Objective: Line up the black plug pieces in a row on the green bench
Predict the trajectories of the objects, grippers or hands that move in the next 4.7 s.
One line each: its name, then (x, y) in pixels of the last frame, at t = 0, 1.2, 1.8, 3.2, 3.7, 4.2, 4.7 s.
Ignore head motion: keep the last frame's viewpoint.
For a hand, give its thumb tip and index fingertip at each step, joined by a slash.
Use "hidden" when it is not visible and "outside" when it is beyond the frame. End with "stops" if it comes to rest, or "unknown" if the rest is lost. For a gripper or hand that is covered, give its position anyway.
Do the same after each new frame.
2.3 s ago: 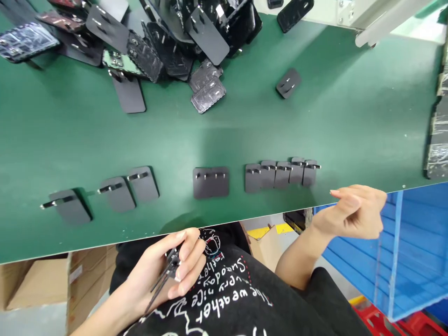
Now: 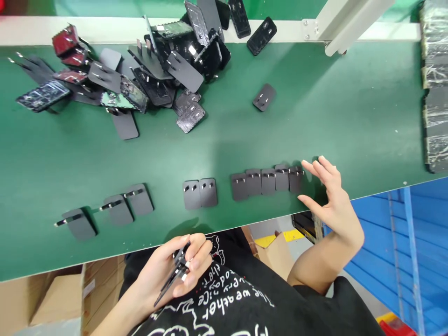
bunch of black plug pieces: (176, 270) (48, 327) outside hidden hidden hidden hidden
black plug piece: (79, 224) (79, 224) (79, 224) (94, 246) (5, 319) outside outside
black plug piece: (118, 210) (118, 210) (118, 210) hidden hidden (1, 159) (65, 157)
black plug piece: (139, 200) (139, 200) (139, 200) hidden hidden hidden (66, 158)
left hand: (193, 237)/(184, 263) (58, 287)/(43, 307) outside unknown
right hand: (302, 193)/(311, 163) (241, 209)/(244, 179) (226, 205)/(229, 174) (67, 279)/(41, 259) outside unknown

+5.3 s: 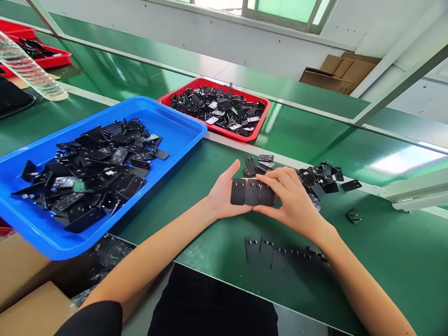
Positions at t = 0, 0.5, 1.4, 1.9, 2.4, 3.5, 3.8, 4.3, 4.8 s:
black plug piece: (267, 194) (265, 190) (265, 191) (265, 176) hidden hidden hidden hidden hidden
black plug piece: (253, 251) (253, 251) (253, 251) (253, 251) (253, 251) hidden hidden (240, 187) (243, 191)
black plug piece: (267, 253) (267, 253) (267, 253) (267, 253) (267, 253) hidden hidden (255, 184) (256, 191)
left hand: (241, 161)/(270, 177) (241, 161)/(275, 177) (241, 162)/(274, 177) (242, 164)/(272, 177) (238, 161)/(270, 173) (214, 142)/(240, 145) (234, 157)/(263, 165) (239, 163)/(257, 172) (241, 166)/(256, 179)
right hand: (255, 204)/(255, 177) (276, 196)/(273, 165) (317, 165)/(303, 165) (263, 181)/(258, 161) (282, 163)/(277, 160) (233, 282)/(240, 254) (229, 283)/(243, 252) (239, 208)/(242, 172) (243, 203)/(244, 178)

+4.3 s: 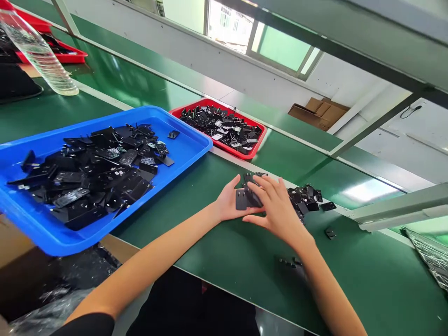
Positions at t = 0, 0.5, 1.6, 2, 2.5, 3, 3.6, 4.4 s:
black plug piece: (253, 198) (253, 204) (249, 204) (249, 206) (250, 204) (271, 191) (290, 180) (263, 190)
left hand: (242, 177)/(258, 187) (243, 180)/(257, 192) (245, 179)/(272, 192) (246, 178)/(275, 195) (245, 178)/(273, 192) (245, 178)/(273, 192) (247, 176)/(273, 191) (181, 150)/(194, 148)
right hand: (242, 216)/(247, 185) (244, 213)/(246, 191) (260, 217)/(257, 192) (267, 219)/(264, 185) (270, 209)/(265, 190) (268, 197)/(271, 176) (291, 179)/(287, 171) (261, 181)/(257, 179)

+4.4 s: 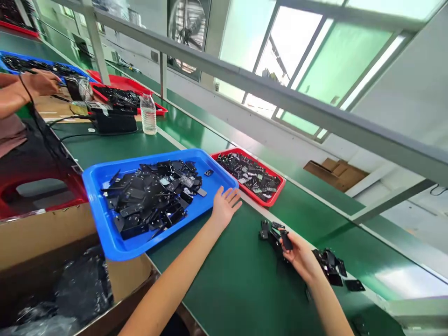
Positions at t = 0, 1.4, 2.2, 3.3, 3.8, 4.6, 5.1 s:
black plug piece: hidden outside outside (278, 277) (269, 253) (264, 249) (263, 243)
left hand: (222, 186)/(230, 186) (272, 223)/(274, 230) (276, 230)/(277, 237) (290, 253)/(288, 274) (275, 229)/(280, 249) (266, 223)/(283, 238) (267, 224)/(281, 238)
right hand: (286, 230)/(281, 227) outside/(295, 313) outside/(288, 324) (264, 287)/(276, 269) (260, 267)/(267, 242) (257, 258)/(261, 237) (268, 260)/(269, 239)

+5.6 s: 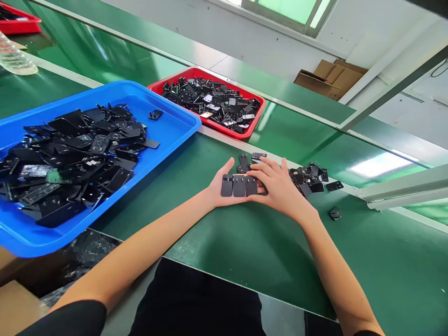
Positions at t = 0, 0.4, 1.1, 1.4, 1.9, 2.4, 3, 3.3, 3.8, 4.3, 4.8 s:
black plug piece: (239, 186) (238, 185) (238, 186) (240, 189) (237, 188) (234, 181) (236, 193) (235, 193) (233, 191) (234, 191) (236, 198)
black plug piece: (251, 186) (249, 185) (249, 186) (251, 190) (249, 188) (246, 181) (252, 183) (296, 148) (322, 161) hidden hidden
black plug piece: hidden (270, 183) (260, 184) (262, 187) (262, 186) (257, 180) (262, 185) (261, 185) (257, 185) (257, 184) (252, 185)
left hand: (235, 160)/(257, 174) (234, 157)/(266, 173) (234, 156)/(266, 174) (237, 158)/(269, 178) (234, 156)/(267, 174) (231, 152)/(262, 169) (235, 157)/(262, 176) (235, 156)/(268, 175) (233, 154)/(265, 173) (233, 154)/(264, 171) (234, 164)/(257, 173)
right hand: (249, 196)/(247, 175) (263, 195)/(257, 170) (255, 199)/(254, 172) (260, 199)/(258, 178) (262, 202)/(259, 171) (259, 198)/(255, 165) (250, 195)/(246, 172) (285, 159)/(289, 143) (324, 158)/(326, 151) (290, 162)/(293, 159) (232, 208)/(234, 187)

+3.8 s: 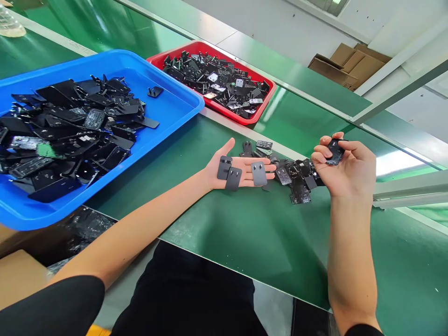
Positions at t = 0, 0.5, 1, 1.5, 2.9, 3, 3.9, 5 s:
left hand: (236, 138)/(269, 162) (236, 139)/(268, 160) (237, 150)/(260, 162) (100, 108)/(141, 103) (226, 195)/(237, 188) (220, 206)/(230, 195) (217, 239)/(221, 214) (217, 241)/(220, 212)
right hand: (337, 147)/(340, 140) (300, 149)/(304, 145) (232, 196)/(235, 174) (209, 101)/(218, 127) (256, 197)/(251, 183) (256, 206)/(252, 192) (227, 244)/(225, 226) (253, 220)/(245, 214)

